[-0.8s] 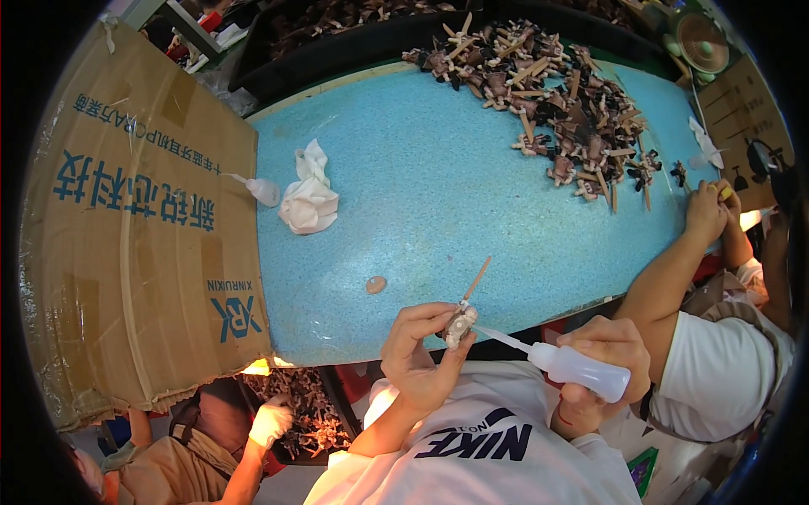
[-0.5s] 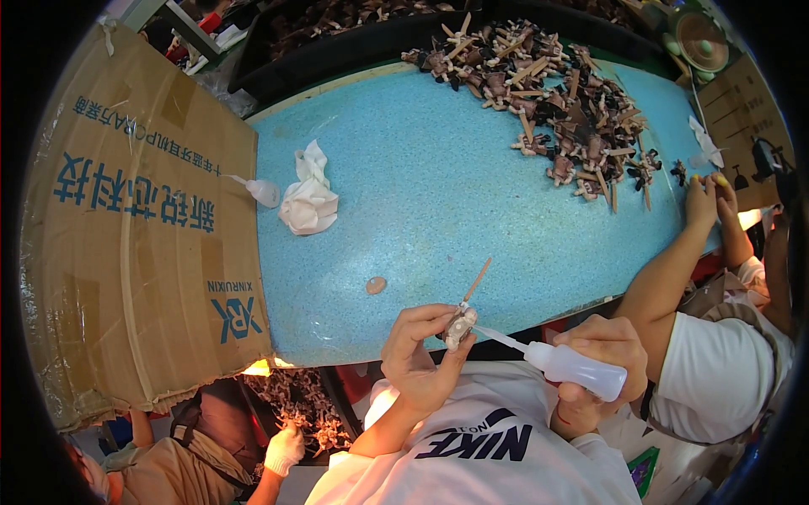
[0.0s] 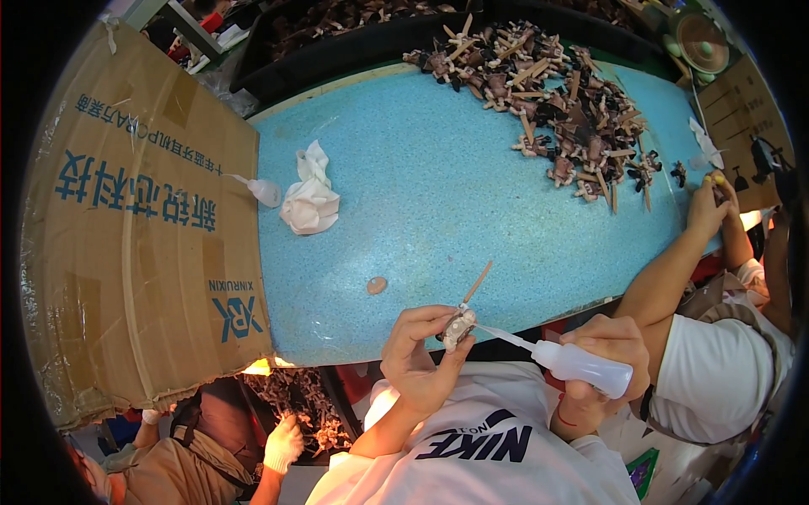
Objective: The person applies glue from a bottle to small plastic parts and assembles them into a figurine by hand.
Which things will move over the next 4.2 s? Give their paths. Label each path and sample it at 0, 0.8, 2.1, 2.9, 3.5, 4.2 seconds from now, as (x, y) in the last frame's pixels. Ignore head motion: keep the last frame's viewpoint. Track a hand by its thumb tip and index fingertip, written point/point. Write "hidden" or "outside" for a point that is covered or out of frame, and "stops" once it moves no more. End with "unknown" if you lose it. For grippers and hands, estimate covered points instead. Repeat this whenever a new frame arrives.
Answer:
brown and white figurine with sword: (459, 327) (459, 325) (458, 325) (454, 324) (454, 322) (353, 308)
translucent glue bottle with long nozzle: (583, 367) (589, 369) (577, 367) (569, 367) (573, 359) (533, 236)
left hand: (467, 340)/(447, 324) (464, 337)/(450, 327) (467, 338)/(446, 321) (465, 337)/(446, 322) (463, 336)/(446, 319) (354, 320)/(346, 298)
right hand: (552, 393)/(585, 340) (562, 395)/(591, 339) (560, 396)/(580, 338) (540, 390)/(569, 344) (552, 383)/(575, 341) (527, 250)/(539, 216)

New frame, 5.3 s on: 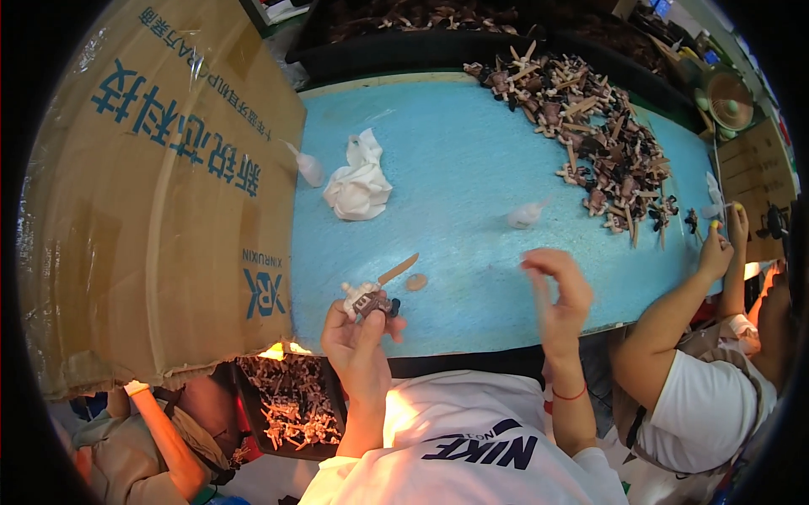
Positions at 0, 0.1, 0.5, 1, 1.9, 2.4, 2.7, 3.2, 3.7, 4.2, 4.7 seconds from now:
brown and white figurine with sword: (370, 303) (369, 303) (389, 302) (456, 308) (473, 313) (479, 315) (482, 312) (485, 308) (489, 316) (498, 321) (501, 319)
small tan oval plastic part: (416, 282) (416, 282) (465, 288) (536, 296) (503, 326) (499, 324) (500, 319) (501, 320) hidden hidden hidden
left hand: (373, 315)/(364, 292) (375, 315)/(364, 307) (392, 318)/(387, 303) (461, 327)/(448, 306) (464, 321)/(460, 306) (461, 323)/(465, 312) (459, 319)/(467, 309) (470, 331)/(469, 297) (483, 342)/(478, 302) (494, 344)/(489, 301) (490, 345)/(494, 302)
right hand: (532, 273)/(536, 251) (479, 291)/(471, 273) (457, 282)/(435, 270) (541, 307)/(531, 294) (515, 320)/(512, 304) (509, 318)/(510, 309) (508, 317)/(511, 309) (509, 318)/(512, 313) (512, 324)/(515, 320) (515, 333)/(525, 284) (518, 330)/(529, 280)

